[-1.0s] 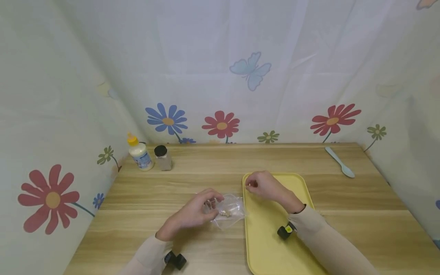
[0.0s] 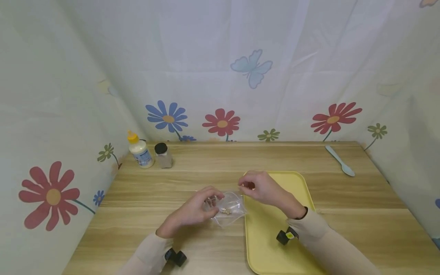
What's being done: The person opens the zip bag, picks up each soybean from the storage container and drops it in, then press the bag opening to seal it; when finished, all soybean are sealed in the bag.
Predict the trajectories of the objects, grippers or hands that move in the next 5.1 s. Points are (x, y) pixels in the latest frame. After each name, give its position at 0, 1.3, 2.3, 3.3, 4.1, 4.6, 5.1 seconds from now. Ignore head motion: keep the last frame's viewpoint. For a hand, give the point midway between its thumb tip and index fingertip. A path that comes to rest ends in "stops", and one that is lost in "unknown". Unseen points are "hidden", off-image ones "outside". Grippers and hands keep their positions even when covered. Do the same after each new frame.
right hand: (235, 187) (226, 200) (234, 188) (241, 178) (247, 175) stops

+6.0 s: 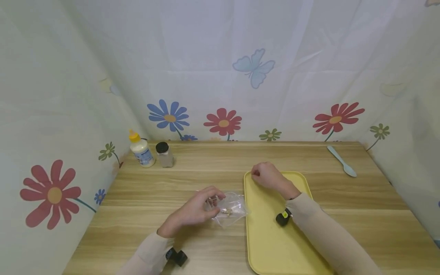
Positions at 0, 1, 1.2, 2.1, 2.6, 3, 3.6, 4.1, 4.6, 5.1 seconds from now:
small pale soybean: hidden (253, 174) (253, 174) (249, 179) (244, 186) (239, 195) hidden hidden hidden hidden
right hand: (247, 175) (248, 174) (248, 174) (242, 179) (238, 187) (233, 196) (230, 202) (233, 200) (237, 202) (240, 204)

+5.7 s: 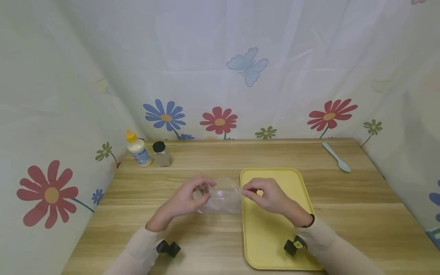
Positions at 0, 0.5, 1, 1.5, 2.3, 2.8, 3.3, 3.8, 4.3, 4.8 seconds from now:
clear plastic zip bag: (221, 197) (220, 193) (217, 187) (216, 184) (215, 186) (216, 185) (215, 185) (214, 185) (215, 188) (214, 197)
left hand: (209, 189) (204, 183) (196, 177) (197, 162) (230, 163) (233, 162) (228, 161) (206, 161) (190, 163) (174, 174)
right hand: (239, 192) (240, 183) (241, 174) (241, 166) (238, 163) (238, 163) (239, 163) (242, 162) (247, 163) (252, 171)

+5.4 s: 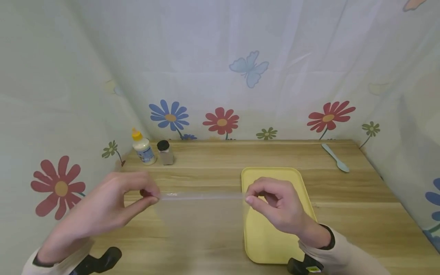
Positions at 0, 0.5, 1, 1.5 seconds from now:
clear plastic zip bag: (204, 231) (208, 219) (211, 213) (214, 210)
left hand: (156, 198) (168, 184) (180, 175) (189, 171)
right hand: (244, 197) (236, 184) (232, 173) (232, 170)

